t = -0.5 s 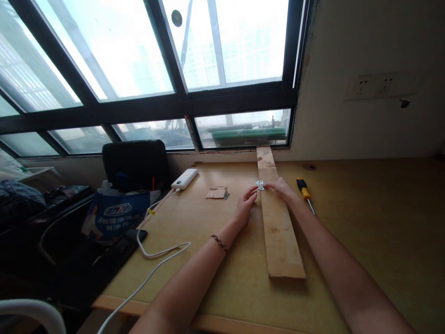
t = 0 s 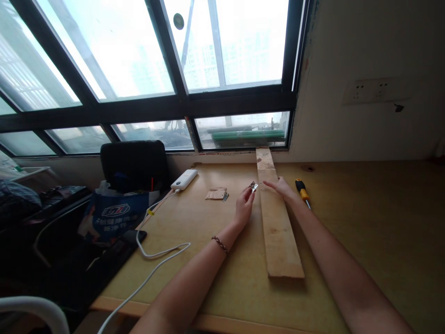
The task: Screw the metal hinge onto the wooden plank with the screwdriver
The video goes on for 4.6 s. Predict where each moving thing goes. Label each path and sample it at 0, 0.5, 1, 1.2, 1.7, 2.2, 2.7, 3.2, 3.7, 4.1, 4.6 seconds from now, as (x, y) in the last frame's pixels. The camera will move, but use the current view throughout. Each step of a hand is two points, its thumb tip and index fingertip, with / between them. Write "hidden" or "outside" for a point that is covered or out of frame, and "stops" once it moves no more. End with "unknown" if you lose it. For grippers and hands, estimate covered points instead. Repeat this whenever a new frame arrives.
small metal hinge: (254, 186) (237, 189) (215, 191) (217, 192) (218, 194) stops
left hand: (255, 194)/(256, 187) (235, 189)/(237, 188) (214, 190)/(213, 189) (219, 191)/(218, 192) (219, 194)/(217, 191) (222, 194)/(220, 195) (217, 193)/(220, 190) (219, 194)/(219, 191) (219, 195)/(219, 193) (230, 189)/(226, 184) (268, 205)/(270, 209)

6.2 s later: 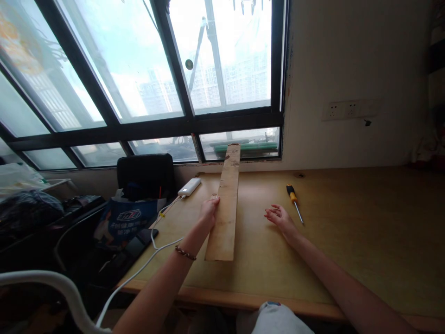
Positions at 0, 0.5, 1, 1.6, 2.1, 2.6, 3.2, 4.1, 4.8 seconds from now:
long wooden plank: (227, 199) (208, 201) (192, 203) (190, 206) stops
yellow and black screwdriver: (294, 200) (294, 200) (294, 200) (294, 201) (293, 200) (262, 215) (256, 203) (228, 206) (229, 202)
right hand: (268, 210)/(272, 206) (275, 204)/(281, 201) (277, 203)/(283, 199) (292, 208)/(297, 206) (294, 209)/(296, 210) (277, 221)/(274, 222) (288, 202)/(284, 210) (284, 205)/(281, 210) (284, 205)/(281, 210)

